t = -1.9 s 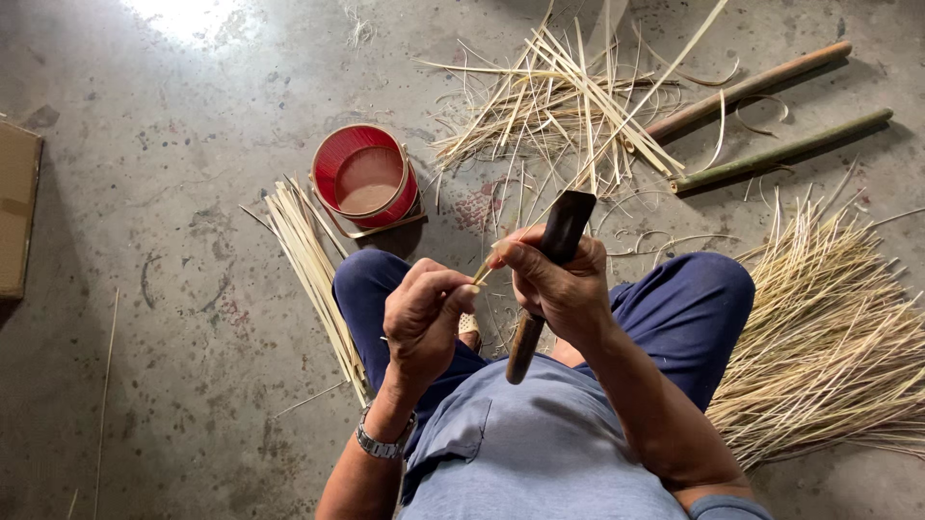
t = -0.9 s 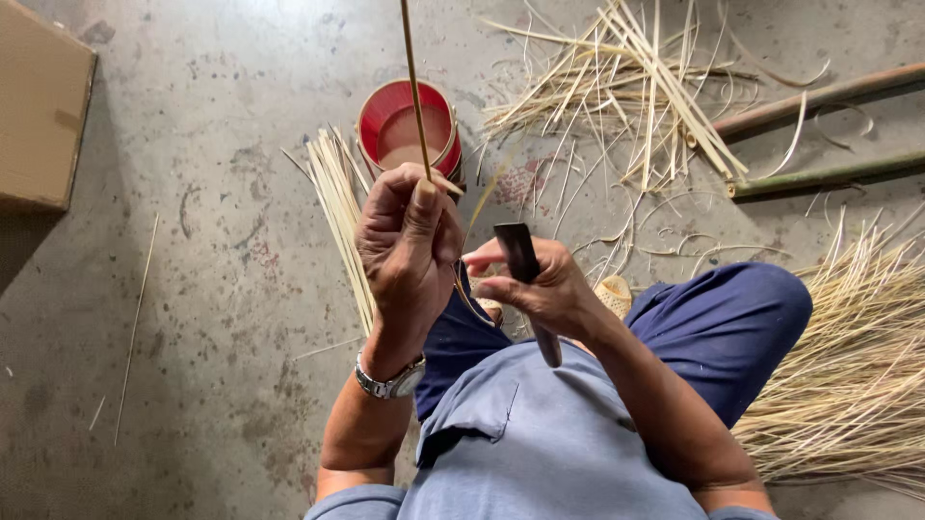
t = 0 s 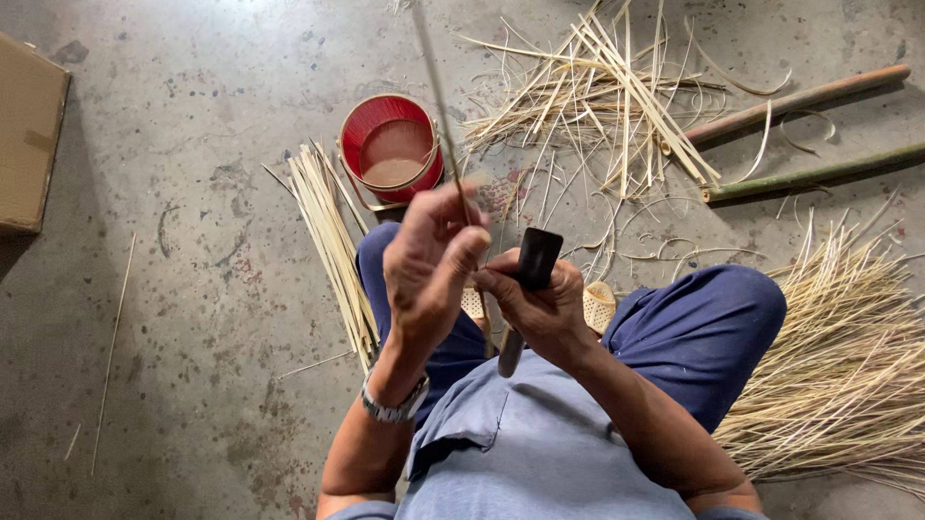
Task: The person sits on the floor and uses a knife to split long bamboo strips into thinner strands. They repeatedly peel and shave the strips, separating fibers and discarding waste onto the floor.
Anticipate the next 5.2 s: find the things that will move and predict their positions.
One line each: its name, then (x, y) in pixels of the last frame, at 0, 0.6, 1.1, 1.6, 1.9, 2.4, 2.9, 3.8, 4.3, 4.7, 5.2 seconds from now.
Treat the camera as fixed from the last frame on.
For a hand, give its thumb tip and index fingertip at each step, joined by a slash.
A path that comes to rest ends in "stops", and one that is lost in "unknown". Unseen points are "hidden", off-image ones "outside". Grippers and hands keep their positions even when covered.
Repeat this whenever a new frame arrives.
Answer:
dark-bladed knife with wooden handle: (528, 296) (463, 285) (469, 281) (472, 272) (470, 272) (521, 240) (615, 232) (826, 383) (773, 383) (633, 338) (684, 378)
long flat bamboo strip: (454, 166) (396, 204) (346, 236) (234, 285) (439, 298) (437, 229) (491, 191) (469, 174) (514, 206) (551, 233) (538, 288)
thin bamboo strand: (506, 217) (437, 207) (440, 212) (451, 200) (451, 202) (487, 215) (578, 206) (923, 287) hidden hidden hidden
left hand: (481, 233)/(473, 190) (418, 251)/(414, 240) (412, 284)/(404, 281) (376, 309)/(378, 305) (430, 307)/(428, 298) (398, 301)/(402, 297) (498, 280)/(499, 267) (459, 251)/(468, 237) (499, 253)/(502, 235) (551, 247)/(555, 232) (622, 361)/(642, 331)
right hand: (484, 284)/(479, 281) (428, 267)/(426, 270) (440, 243)/(435, 249) (447, 219)/(444, 229) (443, 220)/(440, 228) (511, 188)/(506, 192) (601, 173)/(598, 175) (838, 328)/(826, 342) (763, 324)/(743, 328) (593, 326)/(591, 327) (655, 362)/(632, 358)

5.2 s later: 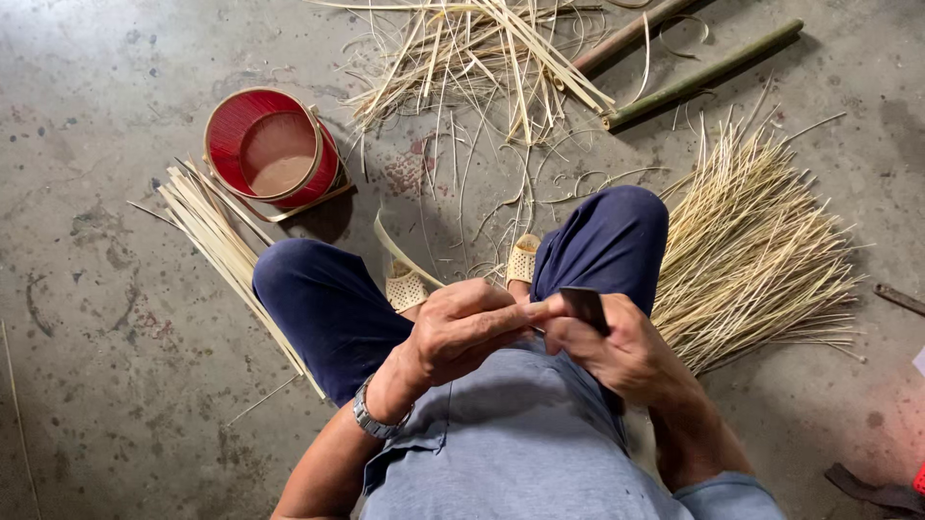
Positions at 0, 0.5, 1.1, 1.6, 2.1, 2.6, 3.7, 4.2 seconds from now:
dark-bladed knife with wooden handle: (596, 329) (591, 398) (574, 395) (571, 404) (563, 428) (563, 426) (537, 385) (522, 380)
long flat bamboo strip: (434, 282) (529, 372) (528, 372) (529, 382) (524, 404) (526, 401) (495, 377) (490, 375)
left hand: (532, 334)/(540, 302) (529, 376)/(531, 350) (525, 384)/(526, 352) (528, 389)/(527, 360) (523, 407)/(526, 380) (526, 405)/(524, 380) (517, 397)/(522, 359) (496, 384)/(492, 362)
right hand: (565, 322)/(546, 322) (572, 408)/(557, 377) (565, 406)/(542, 379) (565, 408)/(541, 384) (558, 428)/(540, 403) (569, 428)/(542, 392) (558, 410)/(545, 389) (521, 401)/(527, 383)

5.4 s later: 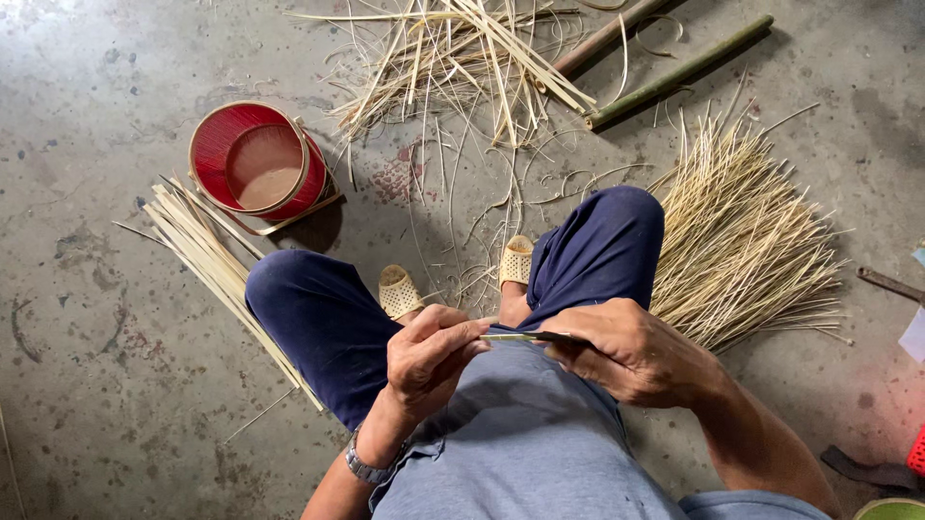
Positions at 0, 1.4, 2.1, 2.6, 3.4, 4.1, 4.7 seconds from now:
dark-bladed knife with wooden handle: (571, 342) (554, 338) (562, 337) (558, 323) (534, 324) (527, 326) (546, 313)
long flat bamboo strip: (503, 337) (517, 336) (518, 336) (520, 323) (547, 320) (550, 326) (554, 308)
thin bamboo strand: hidden (633, 353) (664, 346) (671, 304) (610, 302) (607, 295) (624, 276)
left hand: (496, 342)/(485, 322) (515, 342)/(514, 318) (496, 340)/(493, 326) (494, 340)/(484, 305) (505, 334)/(506, 321) (496, 334)/(498, 320) (481, 340)/(479, 329)
right hand: (559, 360)/(542, 340) (541, 356)/(535, 344) (544, 349)/(531, 337) (552, 336)/(541, 330) (525, 343)/(514, 331) (524, 342)/(498, 329) (533, 333)/(518, 324)

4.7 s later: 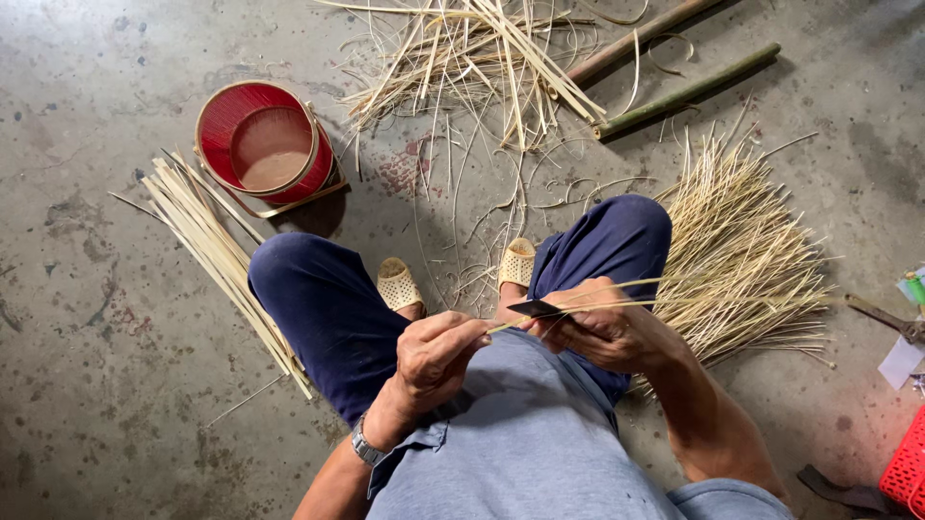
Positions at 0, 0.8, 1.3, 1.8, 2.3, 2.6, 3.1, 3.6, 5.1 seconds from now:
dark-bladed knife with wooden handle: (555, 315) (535, 311) (539, 305) (521, 317) (544, 302) (524, 317) (538, 306) (520, 314) (512, 328)
long flat bamboo strip: (564, 311) (604, 295) (613, 283) (611, 293) (615, 271) (612, 283) (614, 276) (605, 278) (511, 258)
thin bamboo strand: (636, 283) (661, 261) (663, 252) (647, 259) (643, 239) (646, 244) (661, 236) (637, 232) (498, 300)
left hand: (488, 337)/(488, 326) (501, 331)/(503, 315) (491, 326)/(489, 316) (497, 327)/(490, 317) (471, 335)/(473, 320) (483, 342)/(482, 330) (478, 341)/(482, 317) (487, 338)/(482, 330) (513, 239)/(520, 247)
right hand: (541, 333)/(526, 324) (519, 333)/(508, 327) (525, 322)/(512, 328) (513, 338)/(500, 334) (529, 324)/(513, 322) (512, 337)/(511, 337) (525, 326)/(514, 323) (511, 334)/(505, 333) (499, 350)/(528, 351)

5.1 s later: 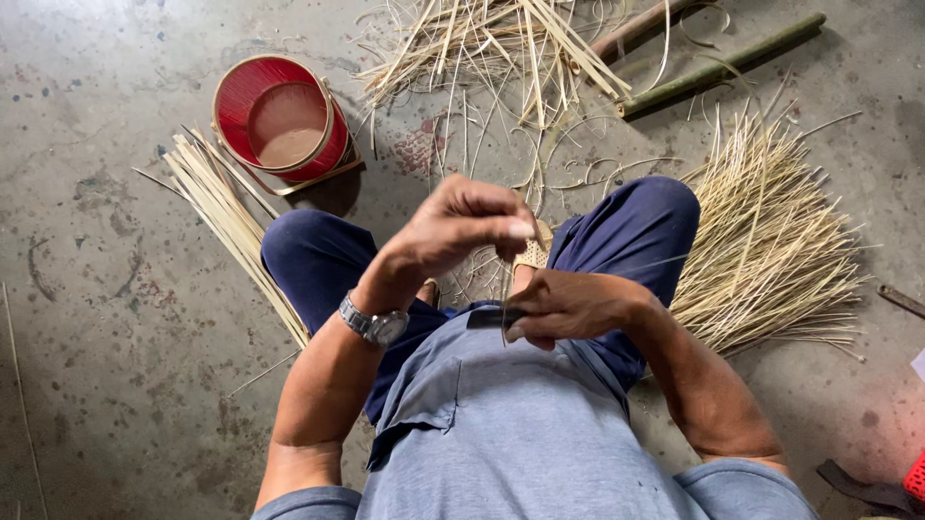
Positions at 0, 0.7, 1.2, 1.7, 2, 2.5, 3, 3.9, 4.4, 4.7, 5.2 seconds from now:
dark-bladed knife with wooden handle: (520, 316) (635, 258) (547, 229) (678, 221) (790, 262) (597, 296) (587, 300) (609, 307) (635, 330) (640, 348) (611, 374)
long flat bamboo strip: (520, 246) (425, 139) (495, 153) (396, 162) (340, 167) (400, 165) (471, 198) (465, 197) (467, 253) (520, 298) (554, 350)
thin bamboo strand: (506, 289) (443, 156) (500, 179) (675, 123) (866, 154) hidden hidden hidden hidden hidden hidden
left hand: (523, 227)/(530, 235) (446, 187)/(453, 188) (505, 238)/(509, 234) (420, 216)/(425, 203) (398, 220)/(403, 208) (458, 227)/(472, 215) (476, 211)/(507, 209) (470, 203)/(496, 212) (560, 305)/(576, 287) (557, 333)/(563, 310) (549, 365)/(552, 333)
right hand: (506, 338)/(536, 340) (620, 204)/(601, 206) (501, 187)/(491, 183) (657, 165)/(653, 166) (793, 197)/(785, 208) (566, 285)/(551, 278) (542, 300)/(539, 297) (565, 285)/(559, 285) (604, 301)/(580, 298) (621, 340)/(592, 318) (587, 378)/(576, 350)

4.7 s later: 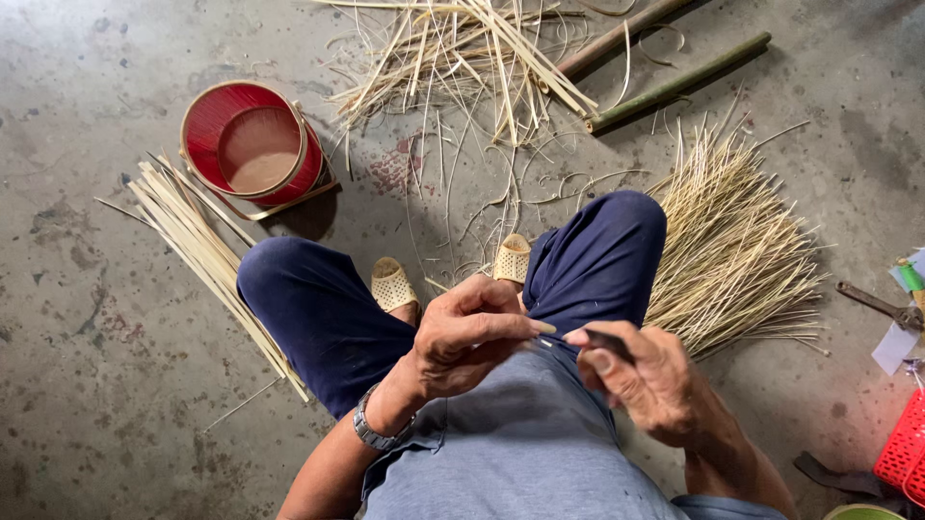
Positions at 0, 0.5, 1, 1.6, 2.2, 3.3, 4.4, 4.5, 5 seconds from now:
dark-bladed knife with wooden handle: (619, 361) (591, 389) (577, 388) (573, 384) (568, 396) (602, 299) (551, 253) (550, 254) (544, 269)
long flat bamboo strip: (499, 318) (534, 368) (531, 372) (530, 371) (521, 387) hidden (400, 267) (405, 249) (363, 241)
left hand: (536, 351)/(540, 328) (530, 384)/(531, 352) (529, 387)/(530, 355) (531, 381)/(530, 354) (532, 392)/(524, 367) (435, 312)/(417, 303) (36, 256)/(50, 196) (111, 249)/(115, 205) (399, 243)/(360, 211)
right hand: (600, 354)/(571, 332) (568, 395)/(555, 367) (563, 399)/(546, 369) (557, 395)/(538, 363) (571, 414)/(548, 376) (556, 299)/(548, 279) (517, 256)/(525, 250) (514, 255)/(523, 248) (491, 251)/(497, 228)

